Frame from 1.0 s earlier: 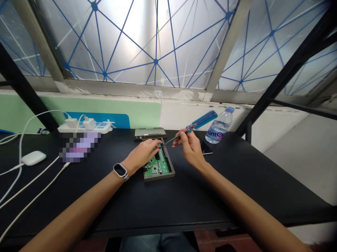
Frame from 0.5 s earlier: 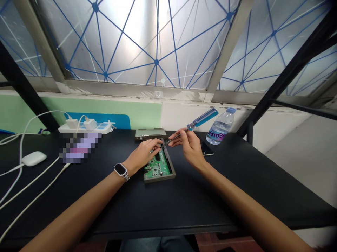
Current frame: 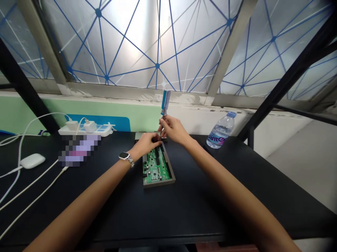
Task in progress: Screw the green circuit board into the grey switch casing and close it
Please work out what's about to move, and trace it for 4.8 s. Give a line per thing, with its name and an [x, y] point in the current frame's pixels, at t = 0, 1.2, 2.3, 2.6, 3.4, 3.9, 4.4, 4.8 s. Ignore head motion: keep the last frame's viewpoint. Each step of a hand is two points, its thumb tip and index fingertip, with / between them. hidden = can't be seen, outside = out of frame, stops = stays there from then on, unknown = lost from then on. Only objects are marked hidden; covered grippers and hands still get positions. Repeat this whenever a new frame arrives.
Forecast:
blue-handled screwdriver: [164, 112] [163, 117] [160, 116] stops
right hand: [159, 120]/[161, 125] [156, 126]/[160, 131] [157, 130]/[156, 129] [154, 129]/[160, 130] [157, 130]/[154, 128] [155, 130]/[161, 129] [155, 130]/[155, 126] [156, 130]/[157, 131]

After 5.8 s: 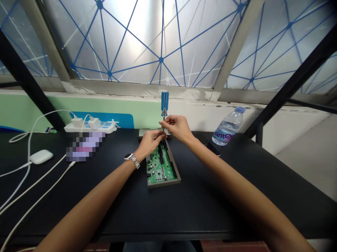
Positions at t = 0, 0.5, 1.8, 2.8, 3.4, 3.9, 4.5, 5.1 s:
blue-handled screwdriver: [164, 113] [165, 113] [166, 113] [167, 115] [169, 116] [172, 116] stops
left hand: [166, 135]/[168, 136] [166, 135]/[168, 135] [163, 140]/[163, 139] [158, 140]/[158, 142] [135, 153]/[136, 153] [145, 148]/[144, 149] [150, 145]/[148, 147] [151, 148]/[149, 147]
right hand: [160, 122]/[164, 126] [164, 117]/[164, 117] [164, 118]/[167, 118] [166, 118]/[172, 119] [162, 116]/[164, 119] [164, 112]/[168, 117] [161, 118]/[169, 118] [163, 117]/[170, 118]

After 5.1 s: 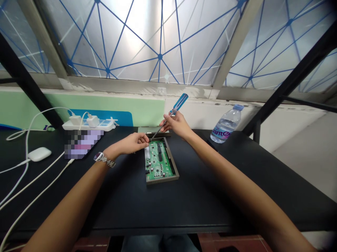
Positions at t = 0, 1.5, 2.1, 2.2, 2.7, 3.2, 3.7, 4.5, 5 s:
blue-handled screwdriver: [172, 114] [169, 112] [167, 112] [168, 111] [164, 113] [166, 112] [169, 111] [168, 110] [163, 110]
grey switch casing with green circuit board: [161, 161] [161, 161] [162, 161] [165, 162] [170, 163] stops
left hand: [150, 145]/[148, 144] [151, 143]/[150, 144] [148, 139]/[149, 141] [150, 140]/[151, 141] [153, 142]/[155, 144] [153, 144]/[157, 140] [156, 145]/[154, 146] [156, 144]/[155, 145] [158, 141]/[158, 142]
right hand: [162, 114]/[169, 115] [158, 115]/[164, 115] [159, 113]/[163, 114] [159, 114]/[162, 114] [156, 117]/[159, 116] [158, 114]/[162, 114] [161, 112]/[164, 113] [158, 113]/[162, 114] [155, 115]/[159, 115]

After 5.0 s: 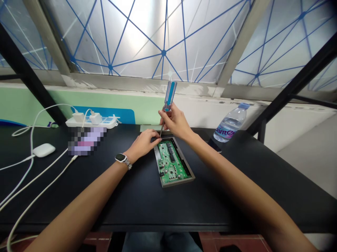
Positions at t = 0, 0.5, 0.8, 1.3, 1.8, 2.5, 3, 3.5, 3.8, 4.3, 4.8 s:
left hand: [161, 139]/[160, 140] [160, 138]/[161, 139] [160, 138]/[161, 139] [160, 138]/[160, 140] [160, 138]/[160, 139] [162, 135]/[161, 135] [161, 134]/[163, 136] [164, 134]/[159, 133] [163, 133]/[159, 134] [161, 133]/[164, 135] [164, 135]/[160, 133]
right hand: [159, 112]/[162, 113] [157, 115]/[161, 115] [157, 115]/[160, 115] [156, 116]/[159, 116] [156, 116]/[159, 116] [154, 117]/[159, 116] [157, 125]/[155, 122] [157, 123]/[162, 123] [154, 122]/[163, 123] [156, 125]/[155, 121] [157, 125]/[161, 124]

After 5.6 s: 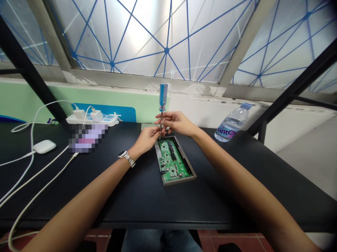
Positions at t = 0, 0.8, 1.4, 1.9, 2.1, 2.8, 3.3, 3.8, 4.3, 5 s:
blue-handled screwdriver: [162, 109] [164, 109] [164, 109] [165, 109] [164, 110] [163, 110] [165, 109] [165, 110] [165, 111] [198, 114]
grey switch casing with green circuit board: [174, 160] [174, 160] [174, 160] [174, 160] [174, 160] [174, 161] [171, 161] [168, 161] [171, 163] [176, 167]
left hand: [165, 132]/[166, 134] [165, 132]/[164, 133] [163, 132]/[166, 132] [163, 132]/[165, 131] [163, 132]/[165, 131] [164, 132]/[166, 133] [162, 134]/[166, 134] [158, 136]/[161, 139] [157, 138]/[159, 140] [170, 148]/[169, 139]
right hand: [159, 123]/[156, 119] [158, 121]/[164, 122] [160, 116]/[161, 112] [165, 114]/[162, 111] [165, 114]/[164, 111] [165, 116]/[164, 112] [165, 115]/[166, 110] [163, 115]/[169, 110] [164, 114]/[168, 111] [201, 109]/[199, 108]

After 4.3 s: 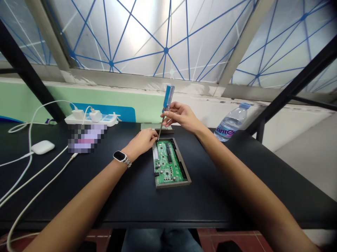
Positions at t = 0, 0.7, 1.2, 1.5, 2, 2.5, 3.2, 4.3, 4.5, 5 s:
blue-handled screwdriver: [165, 111] [198, 113] [193, 136] [190, 139] [187, 142] [186, 142] [190, 136] [191, 136] [191, 136] [194, 131]
grey switch casing with green circuit board: [171, 163] [176, 167] [167, 167] [159, 164] stops
left hand: [156, 137]/[158, 140] [170, 148]/[169, 139] [164, 153]/[165, 143] [152, 147]/[153, 139] [136, 145]/[136, 145] [136, 147]/[136, 148] [155, 133]/[154, 139] [155, 132]/[156, 140] [155, 133]/[157, 140] [159, 136]/[156, 139]
right hand: [164, 114]/[168, 111] [201, 109]/[199, 107] [195, 128]/[196, 128] [191, 132]/[192, 131] [189, 133]/[191, 132] [189, 133]/[191, 134] [191, 133]/[195, 135] [192, 134]/[197, 136] [193, 134]/[197, 136] [194, 128]/[200, 129]

